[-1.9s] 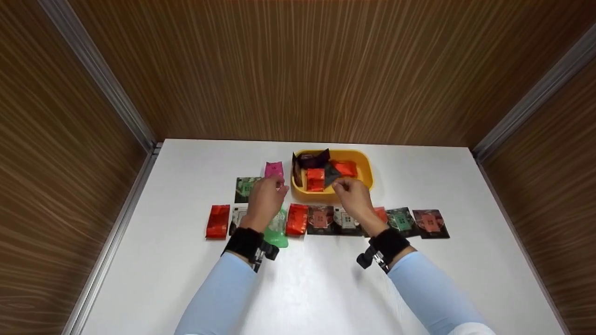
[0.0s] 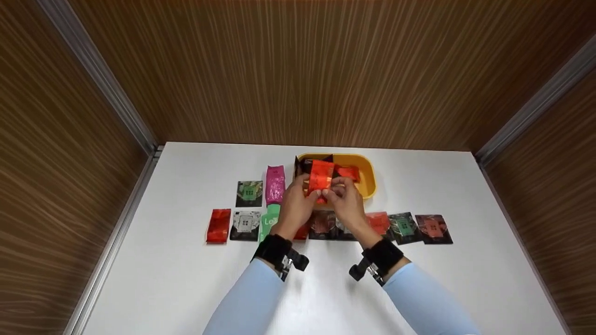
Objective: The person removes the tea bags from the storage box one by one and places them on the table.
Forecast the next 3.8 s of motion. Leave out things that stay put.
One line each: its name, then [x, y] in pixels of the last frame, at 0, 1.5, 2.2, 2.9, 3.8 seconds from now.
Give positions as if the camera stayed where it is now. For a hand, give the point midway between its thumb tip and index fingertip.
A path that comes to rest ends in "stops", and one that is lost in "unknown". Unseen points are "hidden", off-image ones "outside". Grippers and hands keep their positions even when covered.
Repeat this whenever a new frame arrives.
shiny red tea packet: [320, 177] [219, 267] [215, 264] hidden [214, 263]
left hand: [319, 180] [215, 259] [209, 254] [251, 210] [324, 186]
right hand: [333, 184] [331, 230] [334, 232] [343, 213] [338, 177]

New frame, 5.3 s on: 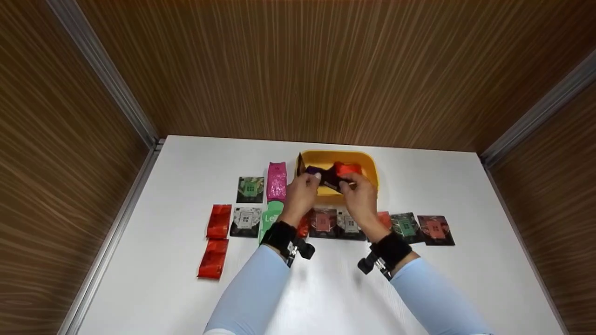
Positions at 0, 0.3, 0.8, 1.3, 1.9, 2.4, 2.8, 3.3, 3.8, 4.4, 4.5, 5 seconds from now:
orange and black tea sachet: [332, 181] [324, 202] [326, 224] [324, 240] [308, 249] [258, 267] [245, 268] [246, 267] [245, 261] [245, 261] [245, 261] hidden
left hand: [324, 177] [321, 186] [323, 215] [320, 221] [300, 242] [251, 260] [232, 260] [229, 258] [254, 246] [310, 207] [313, 199] [303, 165]
right hand: [345, 178] [341, 203] [348, 214] [338, 228] [322, 250] [325, 255] [327, 257] [327, 257] [329, 247] [340, 203] [339, 195] [329, 179]

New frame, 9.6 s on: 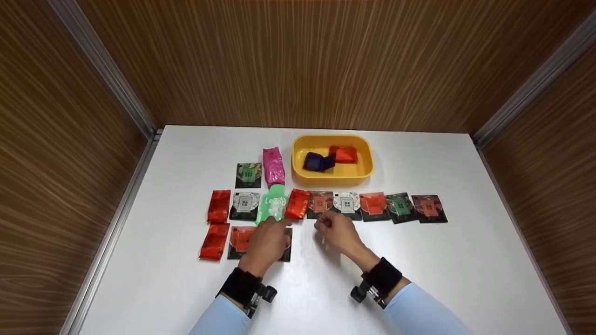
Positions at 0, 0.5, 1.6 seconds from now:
left hand: [295, 230] [320, 181] [328, 162]
right hand: [322, 223] [332, 180] [338, 159]

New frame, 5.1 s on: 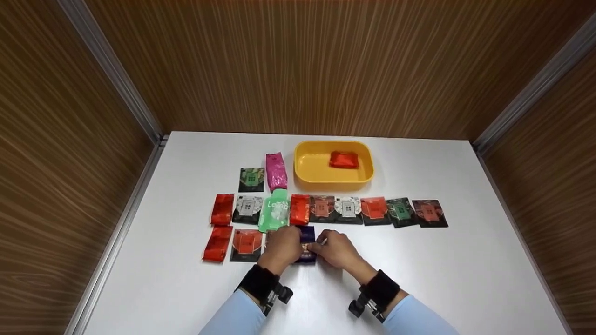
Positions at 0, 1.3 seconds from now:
left hand: [304, 243] [331, 170]
right hand: [318, 243] [343, 172]

